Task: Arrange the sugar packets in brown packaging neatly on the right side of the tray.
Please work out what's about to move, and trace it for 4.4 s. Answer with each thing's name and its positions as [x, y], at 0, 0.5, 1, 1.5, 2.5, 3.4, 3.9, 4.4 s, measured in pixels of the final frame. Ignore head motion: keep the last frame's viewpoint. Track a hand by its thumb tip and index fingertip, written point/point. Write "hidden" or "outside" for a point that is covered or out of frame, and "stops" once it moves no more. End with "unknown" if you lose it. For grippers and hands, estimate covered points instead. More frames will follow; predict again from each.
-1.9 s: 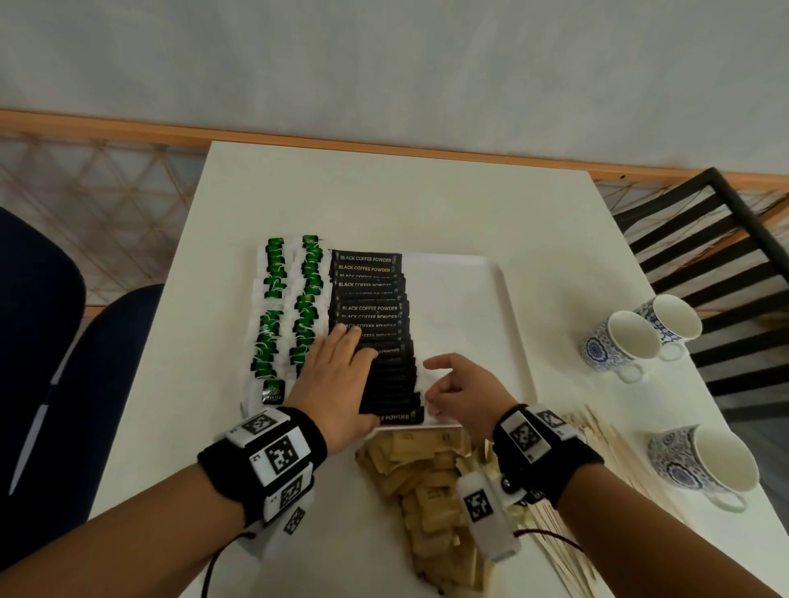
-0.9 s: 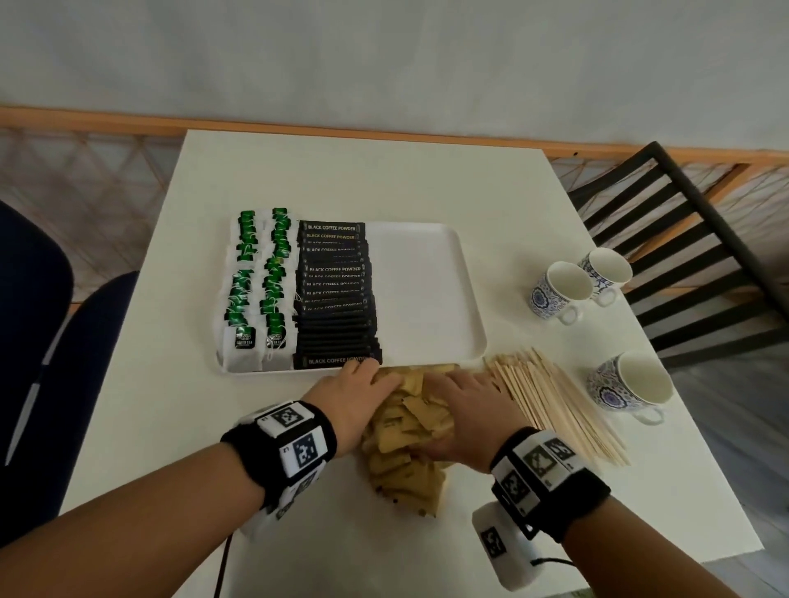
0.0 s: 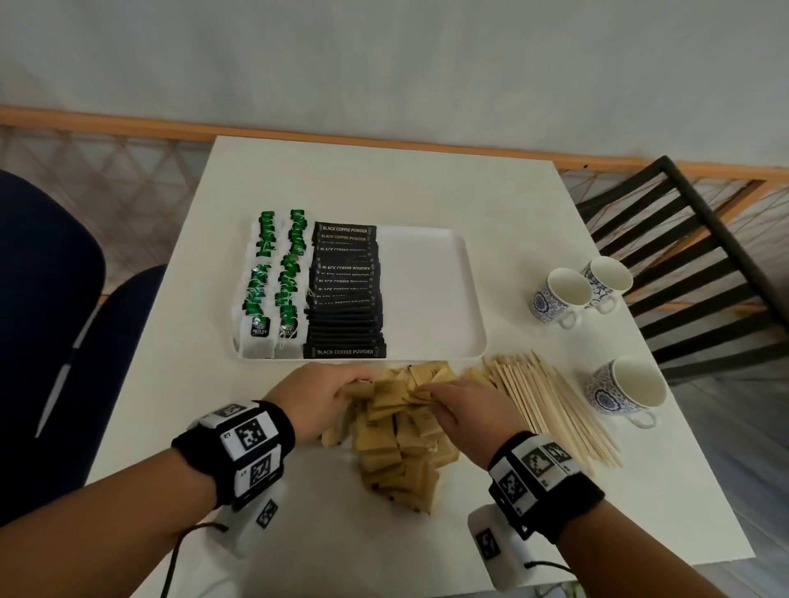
bunch of brown sugar packets: [356, 392] [359, 350] [388, 334] [385, 299] [389, 266] [350, 234] [360, 238] [357, 243]
brown sugar packet: hidden [391, 345] [396, 300] [429, 258] [421, 191] [386, 195] stops
left hand: [343, 387]/[387, 373] [346, 358]/[368, 338] [378, 329]/[401, 319] [390, 292]/[390, 286] [392, 253]/[396, 255] [350, 226]/[348, 225] [356, 224]/[361, 226] [350, 231]/[359, 232]
right hand: [429, 396]/[410, 382] [430, 355]/[416, 342] [406, 329]/[399, 315] [425, 299]/[421, 281] [415, 248]/[405, 238] [395, 230]/[400, 234] [402, 221]/[408, 225] [404, 221]/[399, 225]

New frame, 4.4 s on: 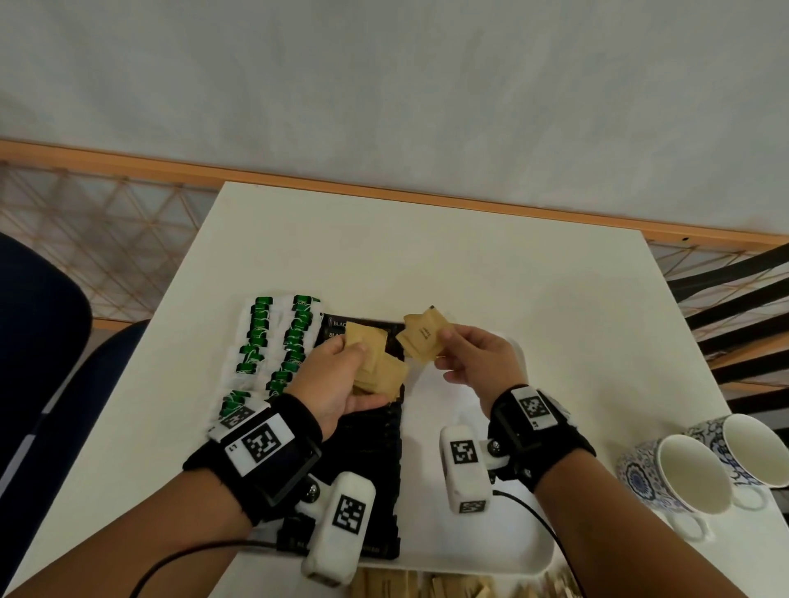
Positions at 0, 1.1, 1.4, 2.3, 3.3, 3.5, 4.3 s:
bunch of brown sugar packets: [374, 361] [397, 377] [373, 371] [392, 373] [375, 361] [375, 362] [388, 387]
brown sugar packet: [424, 333] [428, 347] [429, 351] [418, 345] [418, 345] [418, 345] hidden
left hand: [366, 346]/[379, 343] [404, 362]/[409, 363] [365, 361]/[387, 343] [380, 363]/[386, 350] [371, 358]/[373, 339] [371, 357]/[372, 340] [390, 385]/[388, 354]
right hand: [443, 331]/[436, 334] [414, 359]/[416, 332] [443, 345]/[442, 329] [432, 324]/[431, 324] [421, 347]/[438, 351] [418, 344]/[443, 343] [418, 349]/[416, 347]

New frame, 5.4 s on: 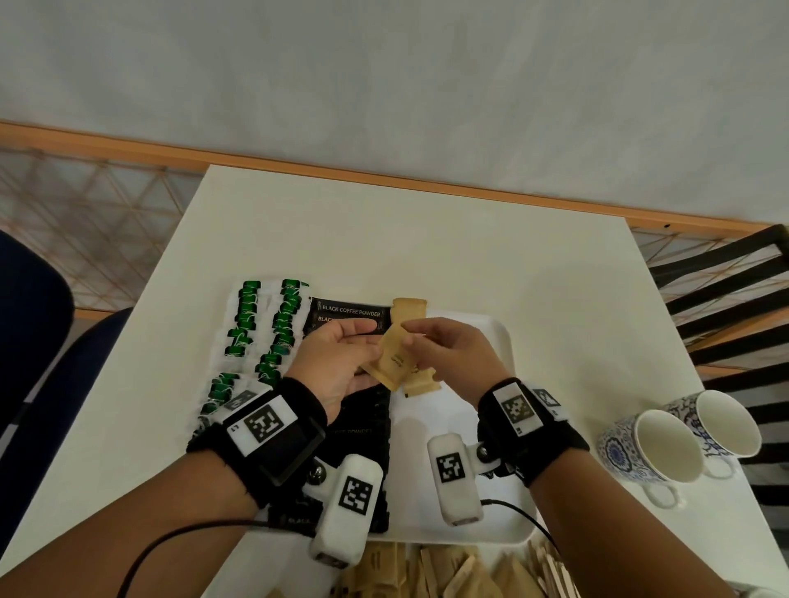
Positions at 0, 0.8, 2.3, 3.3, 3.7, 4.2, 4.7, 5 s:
brown sugar packet: [393, 358] [422, 379] [409, 371] stops
left hand: [379, 349]/[376, 327] [392, 364]/[398, 348] [383, 340]/[383, 307] [382, 375]/[393, 362] outside outside outside/[306, 590] outside
right hand: [407, 332]/[401, 329] [432, 380]/[438, 375] [421, 361]/[421, 338] [429, 388]/[429, 372] outside/[377, 581] outside/[364, 547] outside/[348, 550] outside/[342, 555]

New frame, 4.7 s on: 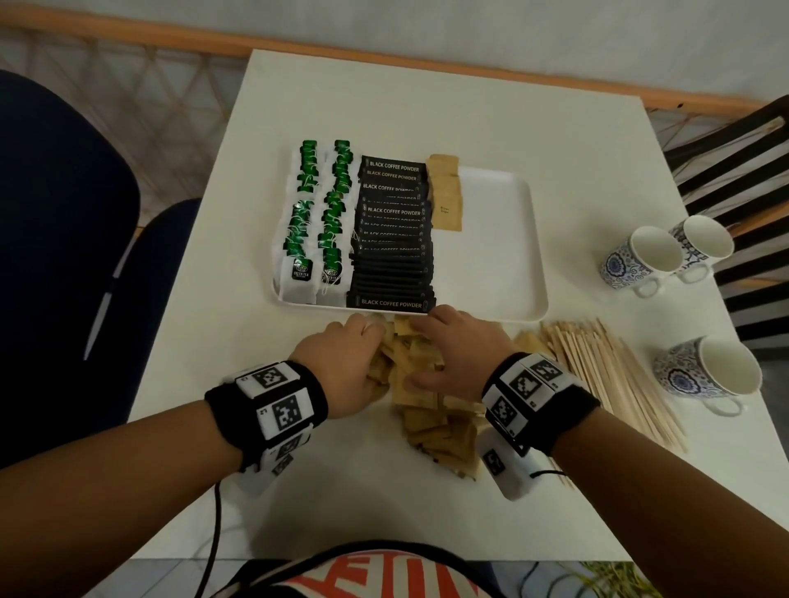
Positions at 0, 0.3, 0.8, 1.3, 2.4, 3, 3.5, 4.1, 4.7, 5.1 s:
bunch of brown sugar packets: [387, 358] [392, 344] [389, 326] [403, 290] [384, 220] [402, 228] [418, 229] [416, 237] [406, 226] [405, 228]
brown sugar packet: hidden hidden hidden hidden [460, 195] [449, 191] [451, 176] [454, 152] stops
brown sugar packet: hidden hidden hidden hidden hidden hidden hidden [459, 200] [454, 225] [447, 229]
left hand: [380, 381]/[379, 340] [380, 376]/[375, 348] [351, 341]/[371, 328] [379, 274]/[408, 273] [384, 216]/[389, 218] [403, 221]/[408, 228] [419, 222]/[424, 227] [422, 215]/[429, 217] [399, 226]/[416, 207] [404, 233]/[410, 209]
right hand: [403, 374]/[407, 317] [400, 357]/[403, 322] [405, 342]/[405, 322] [431, 299]/[420, 280] [462, 221]/[461, 221] [449, 214]/[461, 209] [444, 194]/[442, 199] [465, 210]/[462, 197] [461, 215]/[454, 208] [454, 218]/[458, 201]

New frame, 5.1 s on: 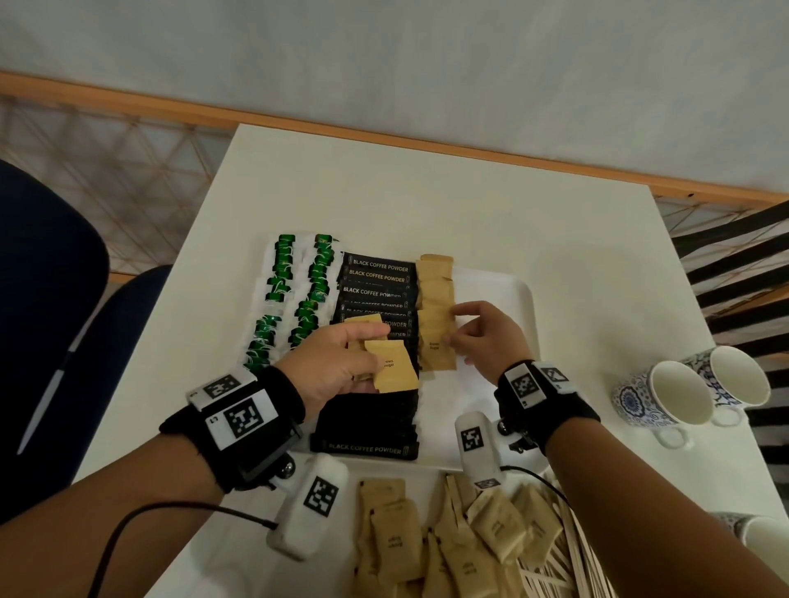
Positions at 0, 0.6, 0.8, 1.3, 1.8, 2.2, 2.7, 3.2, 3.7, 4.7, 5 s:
bunch of brown sugar packets: [386, 359] [380, 335] [390, 336] [387, 348] [386, 346] [393, 344] [396, 348] hidden hidden hidden hidden
brown sugar packet: hidden [417, 368] [434, 389] [447, 379] [439, 372] [442, 364] [454, 390] [454, 390] hidden hidden hidden
brown sugar packet: hidden hidden hidden hidden hidden hidden [417, 366] [444, 389] [436, 377] [440, 365] hidden
brown sugar packet: hidden hidden hidden hidden hidden hidden hidden [386, 343] [391, 339] [449, 404] [445, 399]
left hand: [384, 367]/[393, 334] [400, 358]/[407, 324] [412, 365]/[421, 330] [377, 350]/[400, 322] [376, 345]/[397, 322] [379, 352]/[402, 323] [399, 353]/[411, 327] [377, 345]/[390, 302] [378, 337]/[396, 325] [425, 393]/[437, 388] [428, 385]/[439, 376]
right hand: [445, 332]/[450, 312] [435, 344]/[424, 332] [423, 369]/[417, 357] [438, 363]/[454, 351] [427, 381]/[453, 344] [424, 371]/[454, 333] [449, 373]/[414, 347] [444, 388]/[455, 387] [436, 370]/[453, 350] [450, 393]/[460, 392] [445, 397]/[460, 368]

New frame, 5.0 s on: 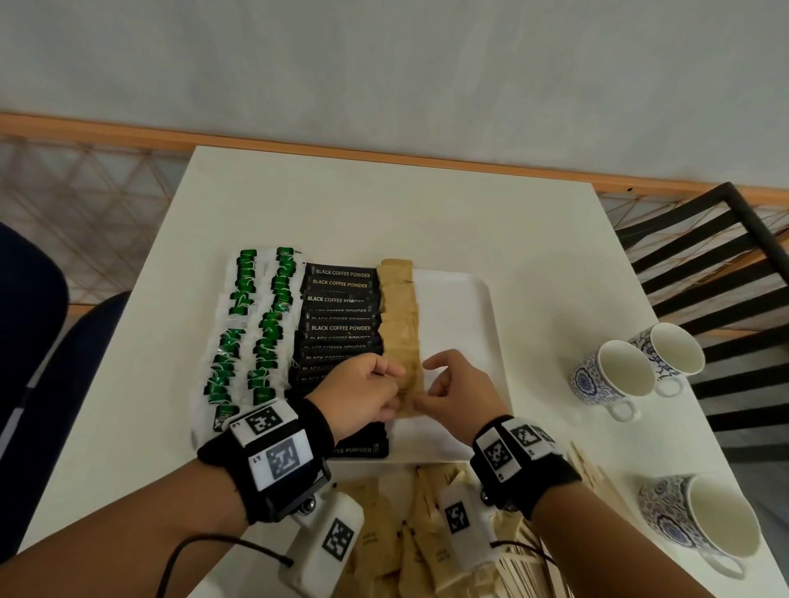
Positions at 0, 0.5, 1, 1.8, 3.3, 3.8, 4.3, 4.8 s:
bunch of brown sugar packets: hidden hidden hidden [402, 548] [396, 501] [378, 449] [395, 436] [344, 405]
brown sugar packet: hidden hidden hidden hidden hidden [427, 449] [426, 426] [420, 415]
left hand: [392, 382]/[403, 373] [376, 340]/[376, 312] [379, 340]/[370, 309] outside/[404, 507] [406, 445]/[424, 451] [397, 449]/[396, 424] [415, 414]/[409, 413] [341, 386]/[357, 385]
right hand: [411, 394]/[424, 365] [405, 398]/[412, 341] [400, 399]/[412, 338] [438, 578]/[435, 507] [415, 496]/[406, 459] [445, 467]/[441, 440] [420, 428]/[422, 436] [432, 417]/[421, 395]

